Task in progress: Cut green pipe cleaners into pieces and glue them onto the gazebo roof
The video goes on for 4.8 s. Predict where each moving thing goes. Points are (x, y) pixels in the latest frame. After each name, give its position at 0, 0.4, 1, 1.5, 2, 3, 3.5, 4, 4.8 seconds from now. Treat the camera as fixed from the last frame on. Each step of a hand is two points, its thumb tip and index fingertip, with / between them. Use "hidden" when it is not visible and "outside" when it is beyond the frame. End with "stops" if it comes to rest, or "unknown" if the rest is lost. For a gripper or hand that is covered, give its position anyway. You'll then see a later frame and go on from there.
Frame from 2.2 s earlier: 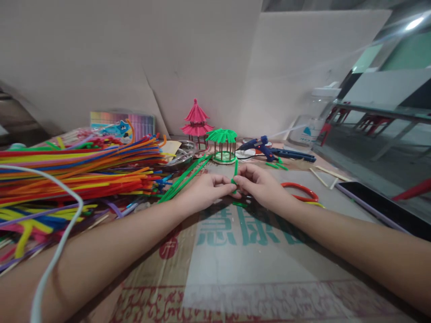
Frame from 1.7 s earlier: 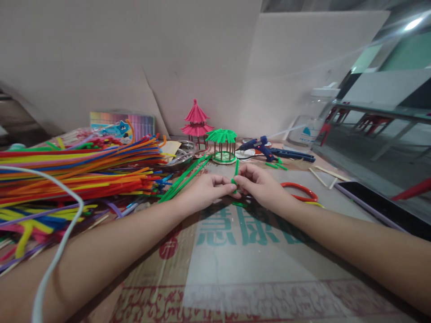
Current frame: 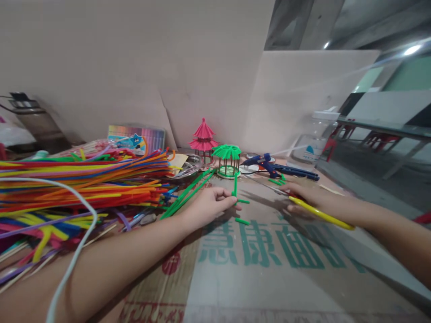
scissors with red and yellow handles: (296, 199) (294, 203) (290, 211) (289, 211) (290, 213) (280, 211) (287, 209) stops
short green pipe cleaner: (236, 186) (238, 187) (241, 190) (241, 190) (241, 190) (233, 182) (229, 179) (224, 177) (236, 190)
left hand: (240, 198)/(235, 205) (240, 200)/(237, 206) (243, 205)/(241, 211) (244, 204)/(240, 211) (242, 203)/(238, 211) (228, 192)/(232, 196) (224, 183)/(226, 187) (226, 184)/(228, 187) (238, 194)/(239, 199)

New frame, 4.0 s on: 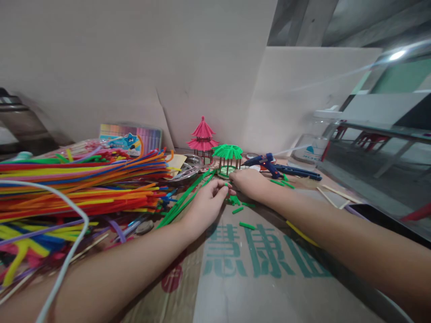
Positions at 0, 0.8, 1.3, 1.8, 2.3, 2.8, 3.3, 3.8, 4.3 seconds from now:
short green pipe cleaner: (226, 179) (241, 192) (242, 199) (240, 198) (242, 201) (241, 200) (240, 199) (236, 193) (237, 194)
left hand: (229, 186)/(232, 190) (244, 197)/(244, 202) (243, 198)/(242, 202) (243, 198)/(241, 202) (245, 200)/(244, 205) (246, 201)/(243, 205) (245, 200)/(243, 205) (242, 194)/(236, 201) (243, 195)/(233, 204)
right hand: (235, 183)/(235, 183) (241, 192)/(241, 190) (241, 190)/(244, 192) (241, 190)/(242, 193) (241, 191)/(243, 193) (241, 192)/(243, 193) (241, 191)/(240, 191) (235, 207)/(231, 184) (233, 207)/(230, 186)

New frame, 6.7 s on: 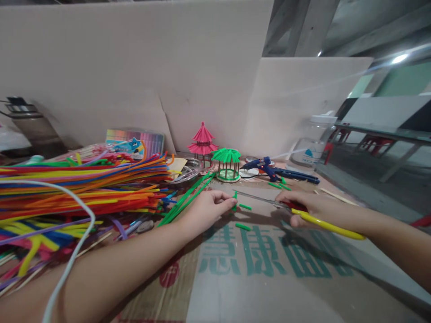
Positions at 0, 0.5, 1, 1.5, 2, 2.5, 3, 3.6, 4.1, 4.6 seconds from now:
scissors with red and yellow handles: (292, 210) (290, 213) (290, 214) (289, 214) (289, 214) (290, 214) (290, 214) (288, 216) (286, 207) (278, 211)
right hand: (285, 222)/(281, 211) (284, 226)/(280, 217) (282, 227)/(282, 219) (285, 228)/(282, 220) (283, 228)/(283, 220) (286, 229)/(284, 221) (283, 230)/(283, 220) (278, 228)/(282, 225) (277, 214)/(284, 210) (281, 216)/(273, 206)

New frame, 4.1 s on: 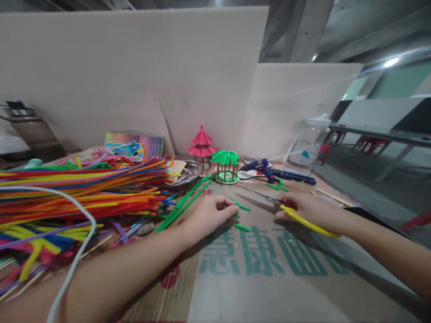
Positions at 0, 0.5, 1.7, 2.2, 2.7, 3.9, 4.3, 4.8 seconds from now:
left hand: (240, 207)/(238, 215) (237, 207)/(236, 210) (208, 179)/(205, 172) unknown
right hand: (275, 214)/(282, 211) (279, 217)/(271, 207) (272, 210)/(275, 208) (270, 212)/(274, 210) (271, 211)/(273, 208) (271, 211)/(273, 208) (270, 209)/(274, 209) (277, 202)/(279, 208)

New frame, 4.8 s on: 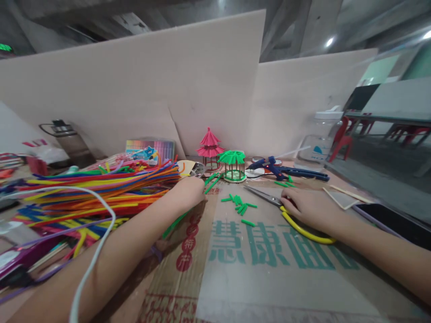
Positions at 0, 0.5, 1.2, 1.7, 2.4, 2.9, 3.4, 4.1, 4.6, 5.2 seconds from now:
long green pipe cleaner: (185, 214) (194, 197) (263, 149) (271, 149) (300, 143) (290, 136) (268, 156) (271, 152) (265, 152) (262, 142)
left hand: (205, 197)/(200, 198) (212, 173)/(207, 179) (254, 200)/(255, 204) (251, 211)/(250, 215) (258, 210)/(259, 213) (259, 215)/(260, 213) (262, 212)/(259, 212) stops
right hand: (284, 199)/(287, 204) (283, 198)/(285, 200) (262, 199)/(267, 210) (258, 204)/(263, 212) (256, 204)/(258, 207) stops

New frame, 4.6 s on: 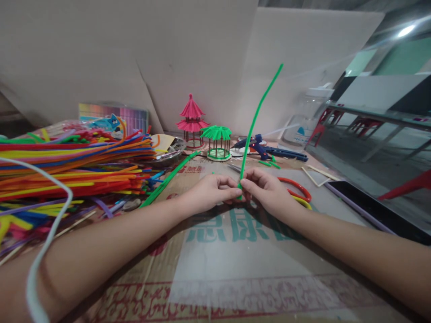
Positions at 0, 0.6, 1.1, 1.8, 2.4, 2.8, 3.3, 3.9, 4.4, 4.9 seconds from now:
scissors with red and yellow handles: (287, 188) (287, 188) (287, 188) (287, 188) (287, 188) (287, 188) (287, 188) (287, 188) (287, 188) (268, 180)
long green pipe cleaner: (253, 124) (252, 111) (244, 124) (260, 131) (265, 123) (264, 126) (256, 131) (264, 124) (271, 118) (254, 117)
right hand: (239, 181)/(243, 183) (240, 181)/(243, 183) (239, 182)/(242, 184) (234, 184)/(242, 191) (235, 182)/(243, 189) (235, 184)/(243, 190) (234, 182)/(243, 190) (236, 181)/(242, 187) (235, 183)/(242, 189) (273, 200)/(266, 189)

